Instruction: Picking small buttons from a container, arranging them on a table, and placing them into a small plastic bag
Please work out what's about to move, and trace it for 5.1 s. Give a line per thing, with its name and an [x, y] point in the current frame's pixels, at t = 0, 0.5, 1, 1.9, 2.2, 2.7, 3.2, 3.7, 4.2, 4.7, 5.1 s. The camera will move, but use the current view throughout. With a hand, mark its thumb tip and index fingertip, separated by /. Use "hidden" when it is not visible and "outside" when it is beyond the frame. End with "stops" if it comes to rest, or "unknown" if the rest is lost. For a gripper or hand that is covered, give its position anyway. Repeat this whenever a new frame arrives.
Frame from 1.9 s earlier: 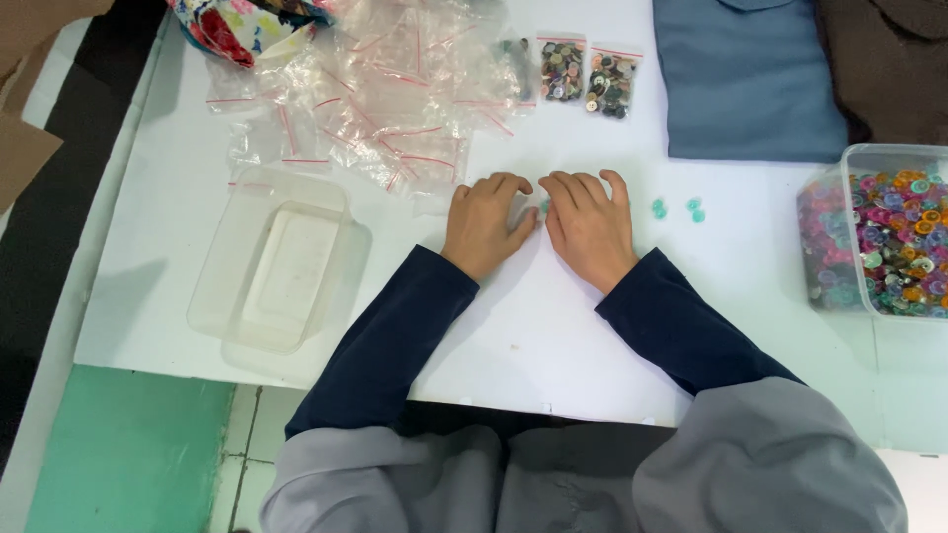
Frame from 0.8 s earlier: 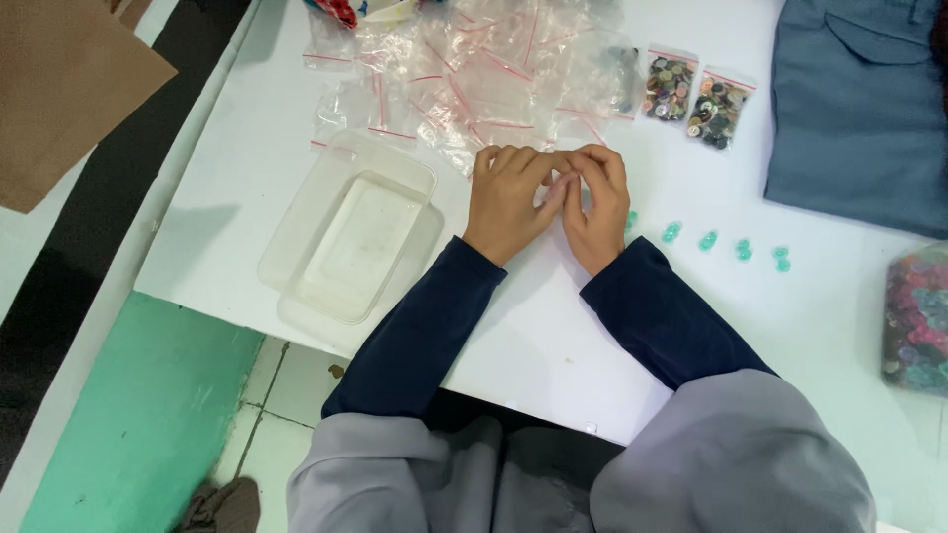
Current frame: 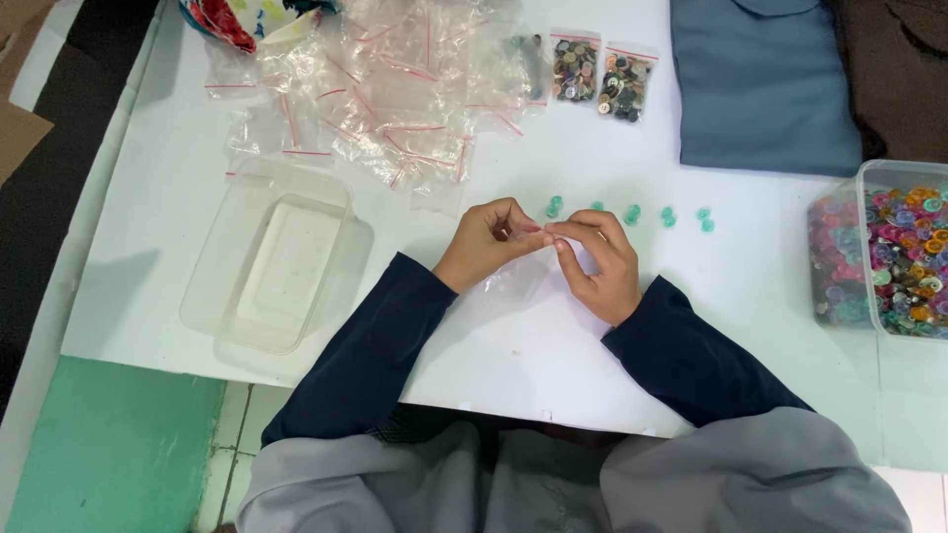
small clear zip bag: [521, 264] [529, 250] [506, 228] [527, 249] [528, 254] [527, 233] [532, 232] [596, 245] [576, 218] [580, 222] [596, 253]
pair of teal buttons: [554, 206] [554, 206] [554, 206] [582, 213] [566, 225] [522, 268] [528, 266] [582, 271] hidden hidden hidden
pair of teal buttons: [597, 206] [597, 206] [597, 206] [597, 206] [597, 206] [610, 206] [626, 207] [644, 207] hidden hidden hidden
pair of teal buttons: [631, 215] [631, 215] [631, 215] [631, 215] [631, 215] [631, 215] [631, 215] [631, 215] [631, 215] [656, 203] [633, 227]
left hand: [547, 239]/[534, 233] [543, 214]/[569, 224] [516, 186]/[536, 189] [543, 208]/[565, 234] [544, 214]/[568, 243] [516, 185]/[559, 205] [525, 187]/[565, 202] [604, 211]/[636, 227] [567, 165]/[611, 186] [571, 176]/[611, 189] [605, 216]/[633, 230]
right hand: [557, 236]/[550, 223] [570, 228]/[564, 223] [590, 218]/[581, 196] [580, 223]/[586, 204] [566, 235]/[568, 220] [596, 215]/[576, 202] [598, 240]/[591, 227] [642, 216]/[657, 198] [661, 208]/[648, 193] [655, 211]/[654, 193] [642, 231]/[632, 208]

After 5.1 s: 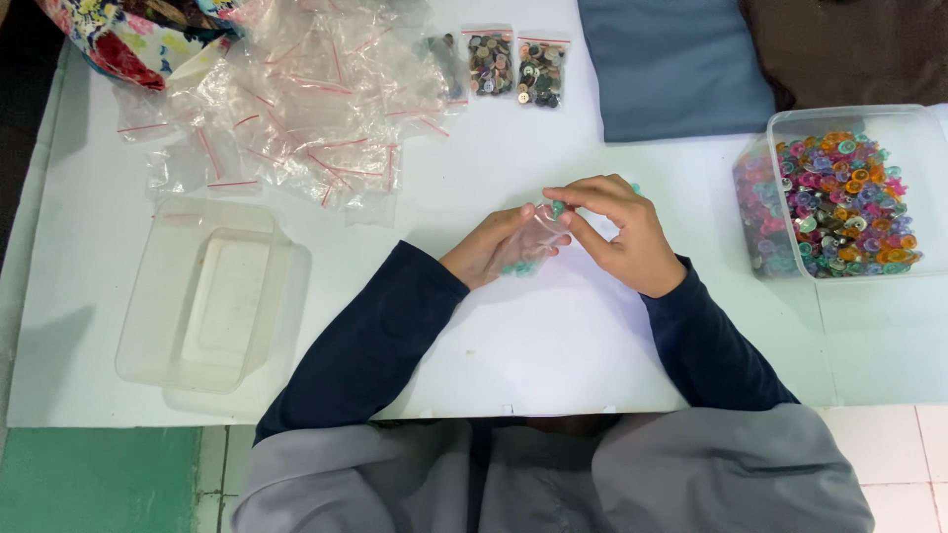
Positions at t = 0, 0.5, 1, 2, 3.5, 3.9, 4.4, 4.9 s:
small clear zip bag: [530, 240] [505, 206] [536, 243] [521, 221] [573, 192] [574, 196] [574, 211] [583, 211]
left hand: [531, 203]/[564, 212] [476, 159]/[529, 166] [529, 202]/[570, 217] [498, 171]/[548, 187] [558, 235]/[558, 225] [556, 230]/[550, 241] [560, 245]/[560, 223] [559, 243]/[553, 218]
right hand: [563, 212]/[548, 192] [599, 208]/[587, 187] [588, 205]/[590, 173] [629, 206]/[618, 187] [566, 215]/[565, 204] [563, 225]/[564, 214] stops

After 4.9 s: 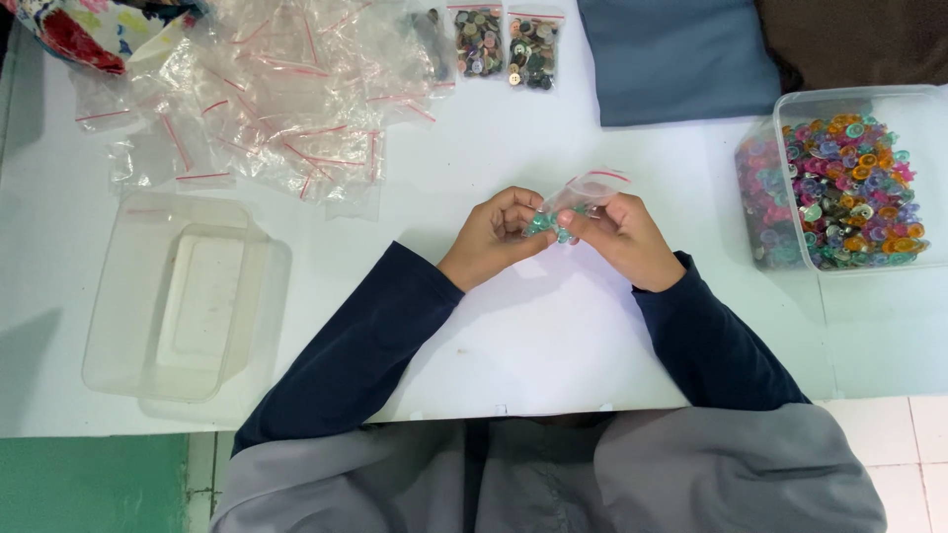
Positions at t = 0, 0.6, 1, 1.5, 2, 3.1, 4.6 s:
small clear zip bag: [575, 204] [583, 196] [587, 207] [587, 219] [584, 233] [589, 201] [556, 188]
left hand: [550, 238]/[544, 211] [551, 228]/[550, 211] [554, 229]/[550, 210] [553, 235]/[553, 220] [561, 243]/[559, 225] [560, 230]/[555, 215] [543, 229]/[540, 213]
right hand: [558, 219]/[554, 215] [559, 226]/[554, 210] [562, 221]/[563, 206] [565, 232]/[573, 198] [571, 241]/[576, 206] [566, 222]/[570, 192] [578, 207]/[575, 182]

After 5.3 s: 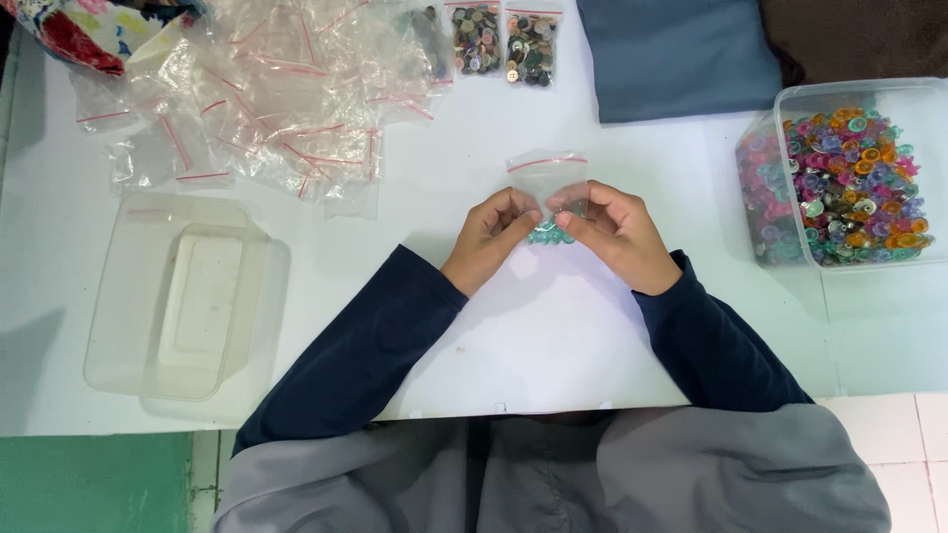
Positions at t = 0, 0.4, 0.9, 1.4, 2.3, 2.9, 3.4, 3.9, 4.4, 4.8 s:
small clear zip bag: [548, 198] [555, 205] [556, 205] [561, 190] [558, 191] [551, 193] [541, 194] [567, 203] [570, 209] [566, 196]
left hand: [538, 214]/[540, 217] [568, 246]/[554, 217] [561, 230]/[551, 231] [561, 234]/[555, 226] [561, 238]/[552, 204] [555, 239]/[550, 224] [556, 242]/[551, 239] [558, 243]/[548, 241] [567, 245]/[556, 246] [561, 243]/[556, 217]
right hand: [559, 218]/[551, 202] [560, 215]/[555, 204] [555, 213]/[551, 199] [563, 214]/[561, 195] [576, 208]/[573, 194] [568, 209]/[566, 197] [554, 234]/[554, 203] [567, 228]/[564, 202] [585, 231]/[575, 207] [579, 229]/[582, 197]

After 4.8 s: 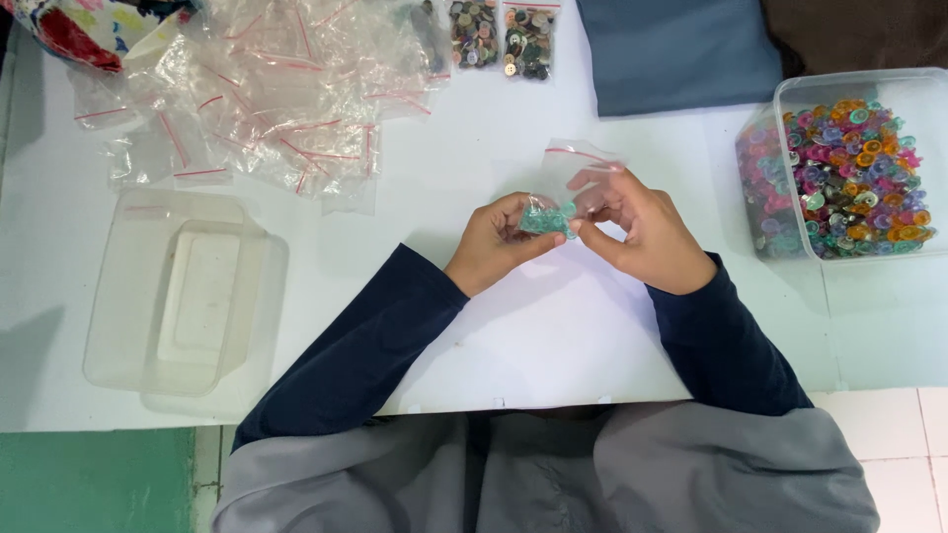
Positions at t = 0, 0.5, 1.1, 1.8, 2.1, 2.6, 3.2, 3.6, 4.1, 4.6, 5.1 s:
small clear zip bag: [566, 191] [578, 203] [578, 203] [571, 205] [565, 216] [570, 188] [566, 198] [553, 229] [539, 234] [514, 248] [346, 285]
left hand: [561, 239]/[555, 213] [569, 241]/[561, 209] [566, 242]/[559, 221] [563, 232]/[557, 223] [559, 230]/[550, 226] [554, 213]/[557, 209] [551, 226]/[555, 200] [553, 229]/[553, 204] [525, 193]/[539, 217] [511, 212]/[518, 245] [360, 280]/[356, 275]
right hand: [579, 224]/[581, 192] [572, 225]/[575, 198] [575, 208]/[567, 192] [571, 219]/[576, 182] [570, 223]/[566, 188] [577, 214]/[582, 178] [570, 218]/[570, 194] [564, 202]/[552, 206] [563, 199]/[545, 228] [552, 210]/[534, 240] [386, 250]/[370, 253]

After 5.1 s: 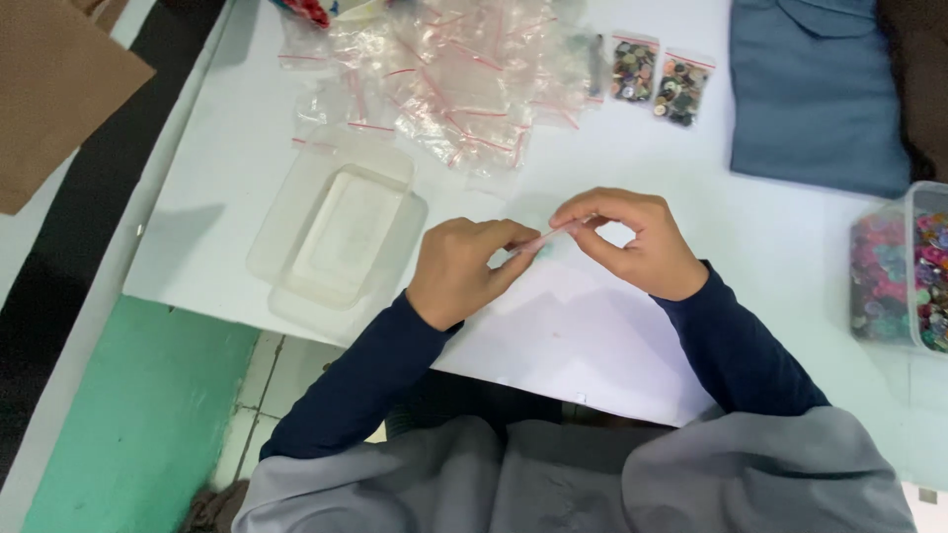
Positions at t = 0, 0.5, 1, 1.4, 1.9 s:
small clear zip bag: [545, 241] [348, 168] [375, 203] [387, 198] [387, 177]
left hand: [532, 246]/[531, 240] [345, 193]/[339, 201] [382, 242]/[363, 211] [386, 242]/[384, 200] [421, 221]/[412, 202]
right hand: [567, 225]/[554, 223] [401, 139]/[366, 131] [405, 173]/[395, 176] [417, 180]/[400, 175] [461, 200]/[448, 178]

